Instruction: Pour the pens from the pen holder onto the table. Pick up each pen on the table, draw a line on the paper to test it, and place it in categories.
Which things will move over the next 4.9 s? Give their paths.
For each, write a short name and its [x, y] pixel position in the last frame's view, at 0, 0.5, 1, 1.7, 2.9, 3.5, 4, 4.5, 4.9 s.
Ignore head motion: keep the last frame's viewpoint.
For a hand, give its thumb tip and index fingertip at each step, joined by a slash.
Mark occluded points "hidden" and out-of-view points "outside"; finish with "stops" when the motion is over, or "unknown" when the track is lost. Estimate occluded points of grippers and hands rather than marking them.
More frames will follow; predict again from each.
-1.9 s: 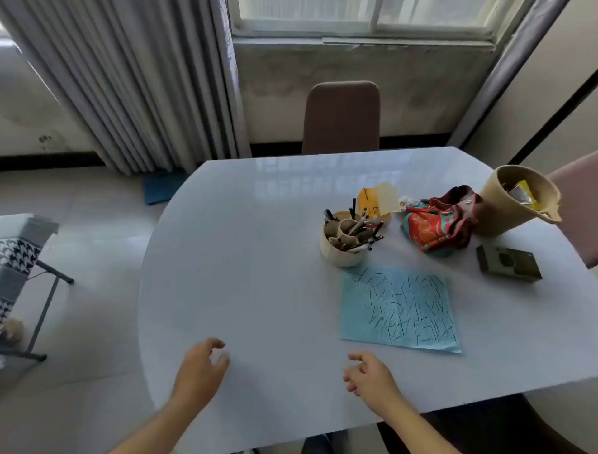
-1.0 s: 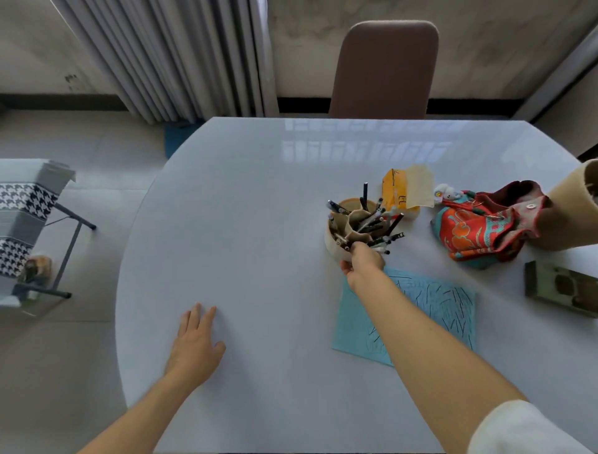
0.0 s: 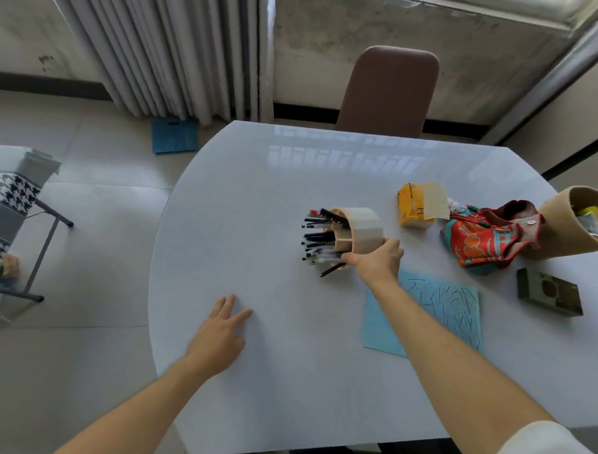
cream round pen holder: [357, 230] [332, 235] [345, 234] [362, 235] [395, 233] stops
blue scribbled paper: [425, 314] [425, 314] [425, 314] [425, 314] [425, 314] [395, 352] [386, 357] stops
bunch of assorted pens: [322, 240] [296, 259] [285, 264] stops
white gel pen: hidden hidden hidden [308, 313] [308, 313] [308, 313] [306, 320] [326, 327] [341, 375]
left hand: [238, 334]/[248, 306] [236, 339]/[248, 306] [234, 340]/[249, 305] [238, 337]/[251, 306] [240, 338]/[249, 308] [244, 336]/[250, 321] [234, 351]/[245, 336] [271, 357]/[280, 352] [314, 385]/[310, 400]
right hand: [342, 255]/[379, 242] [319, 267]/[355, 243] [341, 269]/[369, 243] [360, 267]/[391, 241] [404, 280]/[405, 277] [349, 362]/[351, 334] [332, 320]/[320, 314] [317, 336]/[317, 335] [332, 372]/[324, 384]

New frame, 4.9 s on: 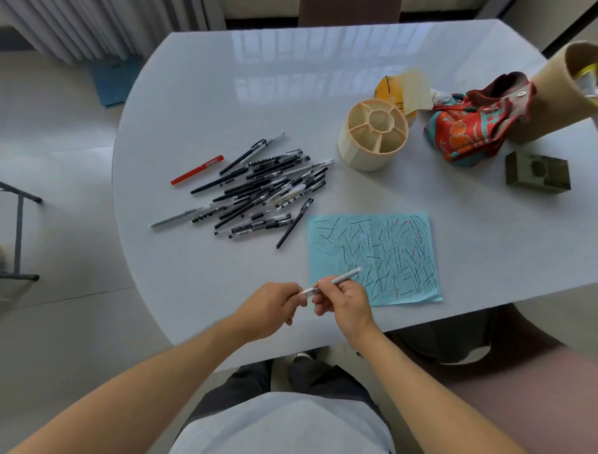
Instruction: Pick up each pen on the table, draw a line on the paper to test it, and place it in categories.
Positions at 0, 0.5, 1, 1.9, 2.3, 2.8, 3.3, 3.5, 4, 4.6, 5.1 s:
white gel pen: [331, 282] [363, 257] [342, 249] [347, 266] [345, 256] [433, 239] [420, 246] stops
solid black pen: [294, 223] [294, 223] [294, 223] [294, 223] [294, 223] [294, 223] [297, 217] [303, 224] [328, 271] [314, 279] [333, 275]
left hand: [304, 294]/[302, 308] [321, 289]/[315, 290] [320, 290]/[313, 292] [319, 279]/[315, 287] [322, 274]/[319, 286] [302, 303]/[308, 277] [288, 319]/[293, 291] [285, 321]/[292, 291] [302, 297]/[300, 279] [292, 311]/[288, 311] [292, 307]/[288, 306]
right hand: [320, 280]/[314, 291] [351, 256]/[346, 253] [332, 251]/[330, 253] [337, 270]/[335, 274] [336, 258]/[332, 265] [437, 241]/[436, 242] [314, 226]/[300, 219] [314, 227]/[299, 225] [327, 269]/[324, 274] [307, 279]/[301, 281] [327, 275]/[323, 277]

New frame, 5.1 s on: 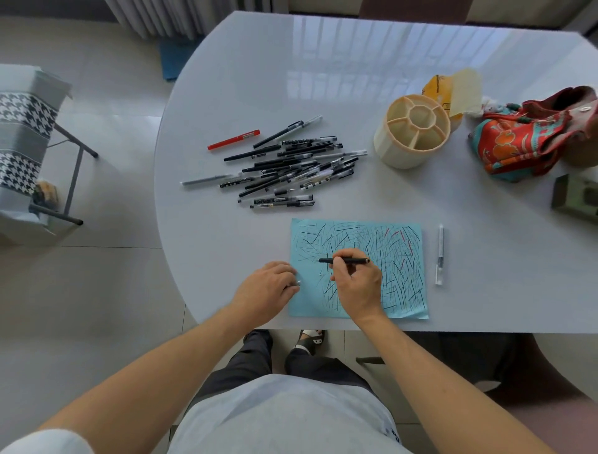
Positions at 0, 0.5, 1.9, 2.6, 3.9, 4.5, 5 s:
solid black pen: [343, 260] [343, 264] [219, 245] stops
clear pen with black grip and cap: [285, 204] [285, 204] [282, 209] [365, 252] [341, 271] [390, 249] [436, 234]
left hand: [298, 284]/[294, 283] [299, 283]/[296, 282] [218, 273]/[210, 261] [292, 279]/[283, 289] [306, 286]/[304, 281] [324, 279]/[322, 263] [284, 289]/[292, 267]
right hand: [337, 259]/[332, 260] [336, 262]/[333, 264] [306, 211]/[298, 206] [348, 253]/[343, 262] [329, 273]/[328, 274] [381, 248]/[376, 251] [437, 244]/[443, 241]

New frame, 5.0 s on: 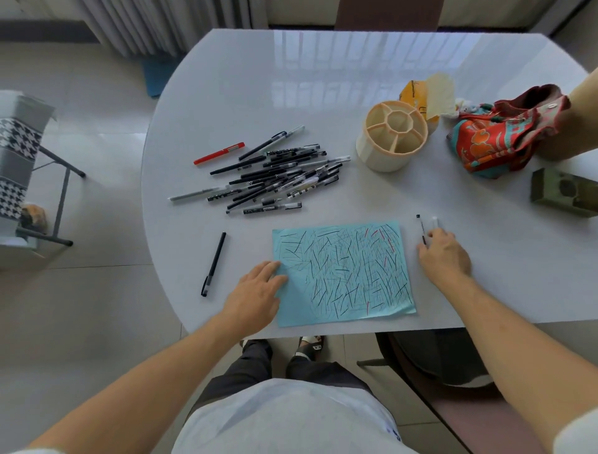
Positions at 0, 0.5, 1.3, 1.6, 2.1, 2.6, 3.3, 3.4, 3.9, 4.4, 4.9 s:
black patterned pen: [273, 208] [267, 209] [333, 263] [331, 265] [307, 272] [322, 272] [260, 250] [242, 252] [225, 266] [222, 272] [222, 272]
capless clear pen with black grip: hidden hidden hidden hidden hidden [285, 198] [285, 198] [285, 198] [256, 197] [316, 271] [329, 272]
left hand: [277, 297]/[284, 275] [275, 298]/[286, 272] [290, 285]/[284, 293] [275, 297]/[274, 294] [283, 301]/[281, 300] [286, 293]/[285, 291] [248, 271]/[248, 278] [232, 275]/[233, 279] [221, 287]/[214, 282] [284, 297]/[281, 280] [280, 300]/[278, 283]
right hand: [424, 243]/[430, 240] [284, 210]/[277, 204] [323, 263]/[319, 274] [322, 266]/[318, 267] [297, 273]/[295, 270] [312, 279]/[312, 277] [275, 225]/[278, 232] [280, 208]/[279, 206] [272, 208]/[267, 203] [307, 274]/[303, 272] [318, 272]/[314, 274]

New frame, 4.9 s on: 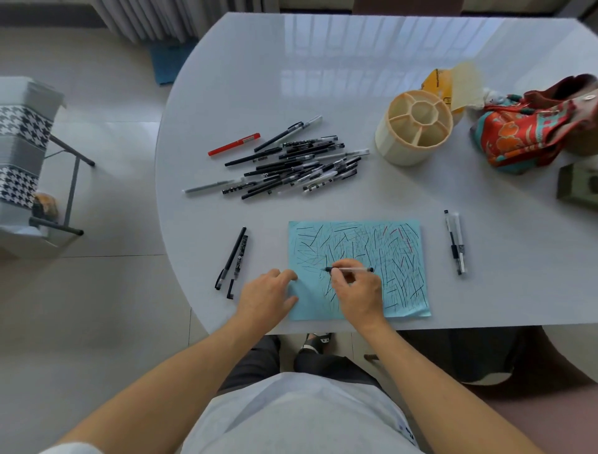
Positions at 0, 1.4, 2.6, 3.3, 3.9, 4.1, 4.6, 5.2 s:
capless clear pen with black grip: [349, 270] [451, 245] stops
yellow pen with black grip: hidden [340, 185] [341, 263] [349, 267] [339, 276] [322, 273] [260, 256] [243, 261]
left hand: [295, 296]/[293, 279] [293, 294]/[292, 275] [287, 303]/[285, 303] [303, 299]/[299, 298] [308, 296]/[303, 301] [297, 301]/[290, 311] [254, 282]/[244, 302] [284, 274]/[277, 279]
right hand: [335, 269]/[331, 270] [351, 190]/[341, 184] [330, 264]/[326, 266] [338, 269]/[338, 272] [328, 275]/[328, 281] [311, 277]/[312, 284] [329, 217]/[327, 214] [345, 227]/[345, 222]

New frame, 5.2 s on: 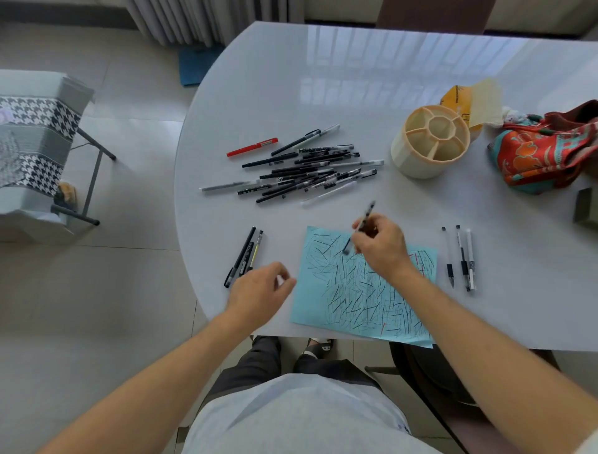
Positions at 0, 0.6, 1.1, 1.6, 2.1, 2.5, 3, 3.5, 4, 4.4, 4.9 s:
white pen with black spots: [360, 227] [398, 276] [335, 283] [351, 272] [346, 285] [376, 270] [442, 249] [450, 250] stops
translucent white pen: [330, 193] [330, 193] [330, 193] [330, 193] [330, 193] [330, 193] [330, 193] [330, 193] [346, 198] [344, 280] [330, 275]
left hand: [292, 277]/[285, 281] [318, 291]/[308, 294] [306, 313]/[301, 312] [309, 305]/[305, 303] [312, 297]/[311, 298] [326, 290]/[327, 280] [292, 308]/[300, 278] [293, 306]/[300, 275] [297, 309]/[303, 273] [317, 295]/[311, 303] [299, 287]/[293, 292]
right hand: [355, 235]/[356, 230] [383, 271]/[374, 280] [320, 282]/[316, 279] [340, 273]/[338, 272] [336, 285]/[333, 289] [372, 266]/[365, 269] [442, 257]/[443, 255] [362, 198]/[354, 187] [347, 212]/[344, 208] [335, 285]/[330, 285] [321, 276]/[317, 281]

